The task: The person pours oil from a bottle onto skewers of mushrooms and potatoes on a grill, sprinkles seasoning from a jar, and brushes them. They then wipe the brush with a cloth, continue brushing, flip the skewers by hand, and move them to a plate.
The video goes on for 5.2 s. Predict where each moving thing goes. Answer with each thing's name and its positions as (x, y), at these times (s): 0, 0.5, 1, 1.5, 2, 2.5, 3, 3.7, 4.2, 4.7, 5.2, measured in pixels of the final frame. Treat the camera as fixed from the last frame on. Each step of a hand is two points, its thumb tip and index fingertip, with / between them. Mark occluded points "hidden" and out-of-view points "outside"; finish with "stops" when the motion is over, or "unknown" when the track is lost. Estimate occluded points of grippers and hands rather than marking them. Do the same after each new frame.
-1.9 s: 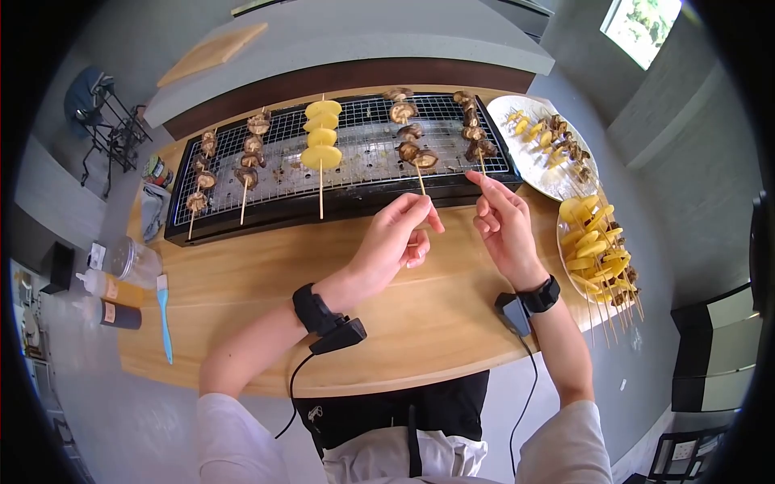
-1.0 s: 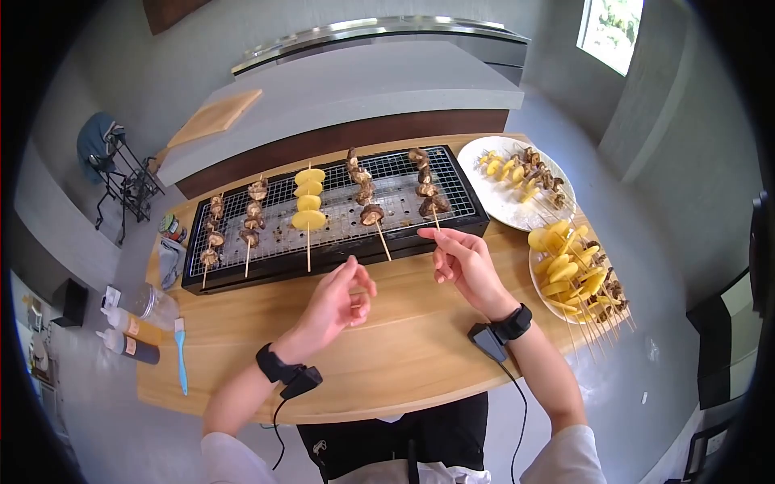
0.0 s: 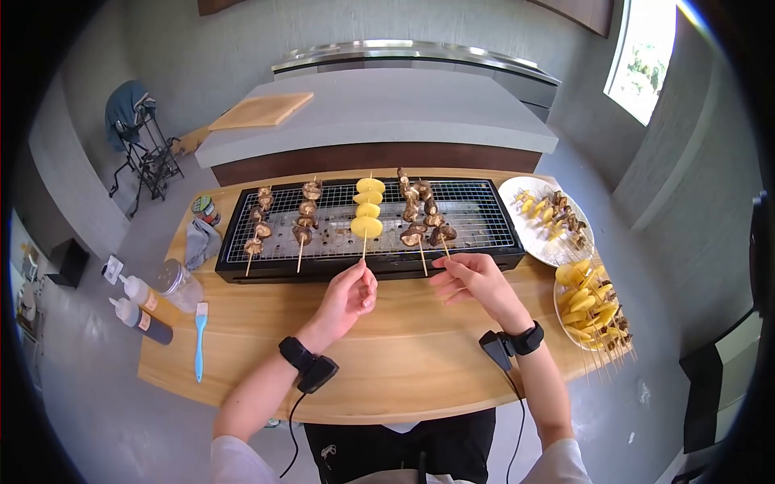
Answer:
mushroom skewer: (432, 214) (432, 209) (425, 201) (422, 207) (440, 208) (569, 182) (572, 205) (567, 207) (565, 207) (547, 219) (547, 219)
mushroom skewer: (411, 208) (403, 213) (399, 209) (398, 212) (421, 218) (556, 194) (562, 213) (553, 214) stops
left hand: (361, 263)/(362, 285) (362, 263)/(363, 286) (363, 264)/(366, 286) (367, 266)/(370, 286) (371, 271)/(373, 290) (377, 275)/(378, 294) (378, 276)/(379, 294) (377, 275)/(378, 295) (378, 274)/(376, 294) (375, 273)/(373, 292) (373, 271)/(374, 291)
right hand: (449, 261)/(437, 266) (443, 260)/(426, 262) (430, 246)/(416, 249) (430, 245)/(417, 252) (467, 248)/(463, 261) (583, 215)/(581, 225) (590, 229)/(585, 238) (585, 224)/(591, 241) (586, 232)/(597, 238) (422, 260)/(422, 272) (375, 258)/(374, 266)

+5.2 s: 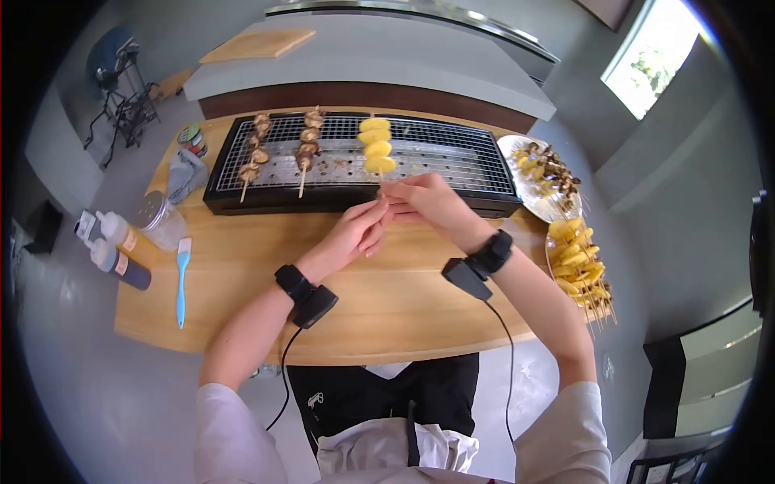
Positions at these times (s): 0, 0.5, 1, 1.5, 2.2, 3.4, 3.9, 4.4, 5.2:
potato slice skewer: (377, 145) (463, 103) (536, 165) (526, 173) stops
left hand: (383, 199)/(383, 220) (385, 201)/(392, 231) (387, 202)/(393, 231) (389, 205)/(393, 229) (392, 209)/(394, 229) (393, 213)/(394, 231) (395, 214)/(396, 231) (395, 214)/(396, 230) (380, 212)/(376, 226)
right hand: (387, 185)/(382, 195) (496, 156)/(483, 158) (566, 187)/(566, 194) (564, 194)/(568, 199) (559, 207)/(564, 211) (578, 182)/(580, 180) (568, 195)/(575, 205) (565, 209)/(573, 215) (308, 178)/(317, 198)

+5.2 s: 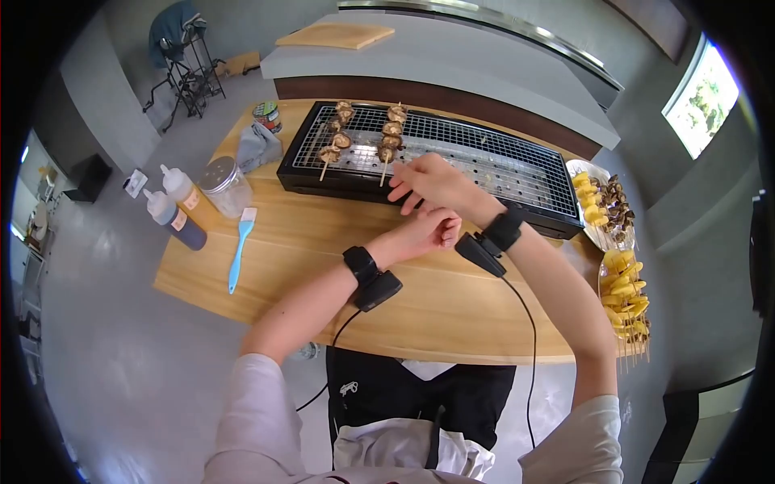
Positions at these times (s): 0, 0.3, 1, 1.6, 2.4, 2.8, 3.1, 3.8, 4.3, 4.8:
mushroom skewer: (391, 133) (391, 132) (493, 121) (614, 200) (613, 202) (613, 202) (613, 202) (613, 202) hidden hidden
mushroom skewer: (337, 133) (337, 133) (337, 133) (337, 133) (337, 133) (337, 133) (337, 133) (438, 92) (616, 198) (620, 201)
left hand: (454, 213)/(449, 226) (446, 240)/(451, 237) (466, 207)/(443, 225) (464, 206)/(441, 228) (465, 206)/(442, 227) (464, 209)/(441, 229) (448, 247)/(448, 241) (464, 208)/(442, 227) stops
right hand: (393, 169)/(397, 189) (384, 165)/(379, 181) (532, 172)/(517, 170) (633, 224)/(635, 231) (620, 231)/(627, 239) (514, 136)/(529, 161) (349, 158)/(352, 180) (478, 152)/(461, 153) (641, 219)/(639, 226) (636, 230)/(635, 235)

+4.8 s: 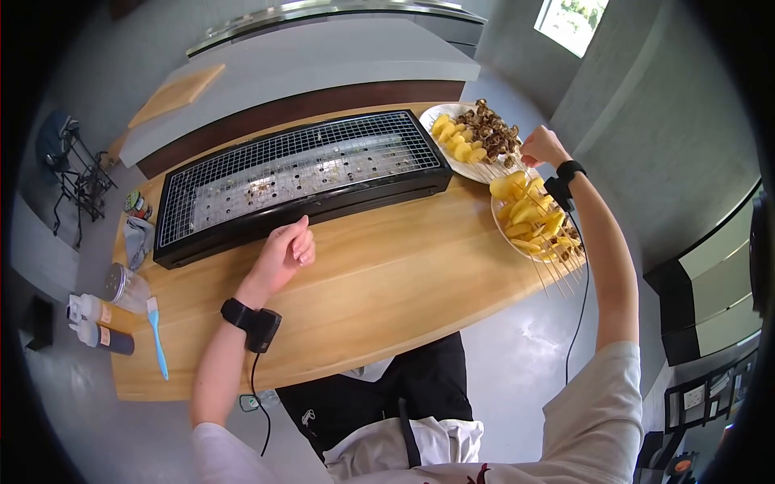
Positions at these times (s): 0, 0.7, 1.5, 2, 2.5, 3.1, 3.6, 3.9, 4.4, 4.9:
potato slice skewer with a gap: hidden hidden hidden hidden hidden (533, 199) (545, 204) (546, 206) (551, 211) (540, 205)
left hand: (303, 216)/(290, 248) (304, 215)/(291, 250) (303, 215)/(290, 249) (304, 213)/(290, 248) (304, 213)/(292, 248) (303, 213)/(289, 247) (331, 235)/(317, 269) (504, 336)/(503, 326) (566, 255)/(565, 266) (555, 243)/(556, 256)
right hand: (523, 147)/(525, 152) (525, 162)/(528, 170) (525, 154)/(525, 158) (537, 148)/(533, 151) (536, 157)/(530, 156) (574, 176)/(581, 188) (587, 248)/(584, 250) (582, 246)/(578, 252) (582, 254)/(574, 267) (582, 252)/(567, 258)

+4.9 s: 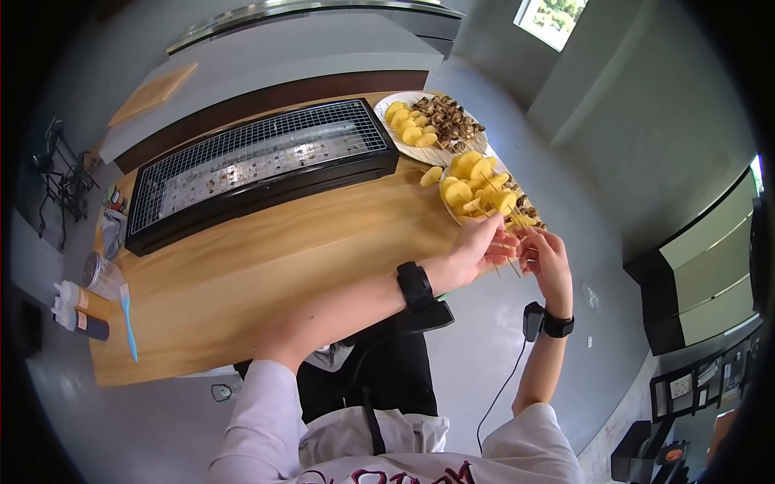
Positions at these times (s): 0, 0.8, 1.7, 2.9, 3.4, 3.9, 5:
potato slice skewer with a gap: (487, 181) (423, 110) (354, 118) stops
potato slice skewer: (449, 189) (351, 103) (338, 121) (321, 121) (305, 123) (317, 118) (313, 119)
left hand: (501, 218)/(504, 232) (360, 157)/(372, 161) (341, 161)/(355, 163) (339, 161)/(348, 162) (338, 156)/(348, 157) (328, 157)/(342, 153) (432, 257)/(434, 262)
right hand: (533, 227)/(518, 234) (466, 176)/(448, 166) (374, 158)/(361, 154) (505, 248)/(510, 246) (502, 247)/(497, 263) (499, 239)/(482, 251) (490, 244)/(471, 254)

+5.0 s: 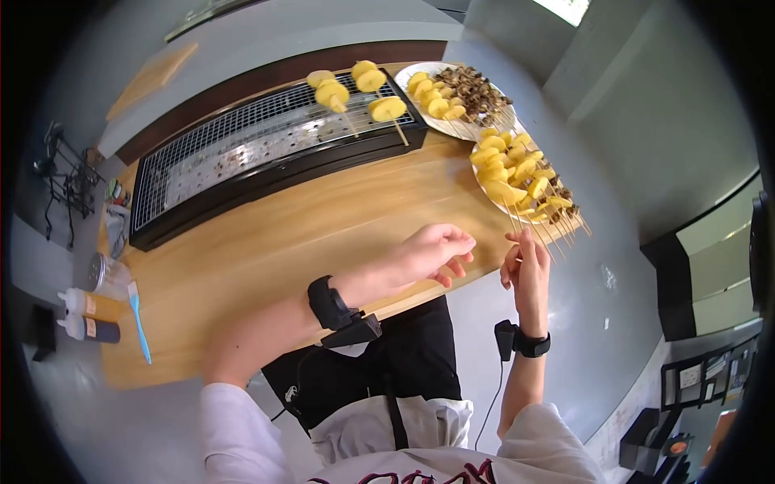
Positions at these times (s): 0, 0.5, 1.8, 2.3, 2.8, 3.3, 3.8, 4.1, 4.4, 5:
potato slice skewer: (498, 179) (498, 176) (291, 102) stops
mushroom skewer: hidden (566, 193) (556, 187) (562, 184) (572, 180) (571, 165) (521, 78) (276, 66) (198, 101) (212, 140)
mushroom skewer: hidden (567, 189) (562, 184) (567, 184) (577, 178) (588, 163) (553, 81) (319, 65) (234, 88) (232, 129)
left hand: (472, 243)/(472, 248) (525, 225)/(527, 239) (299, 132)/(314, 142) (370, 220)/(382, 238) (448, 262)/(452, 288) (456, 264)/(459, 299) (440, 238)/(450, 240) (314, 153)/(345, 159) (218, 133)/(249, 144) (221, 161)/(248, 171)
right hand: (530, 228)/(508, 238) (610, 214)/(602, 222) (586, 219)/(583, 233) (588, 214)/(582, 225) (593, 203)/(592, 224) (605, 188)/(608, 214) (580, 130)/(575, 163) (349, 99)/(349, 145) (235, 130)/(227, 162) (244, 151)/(233, 194)

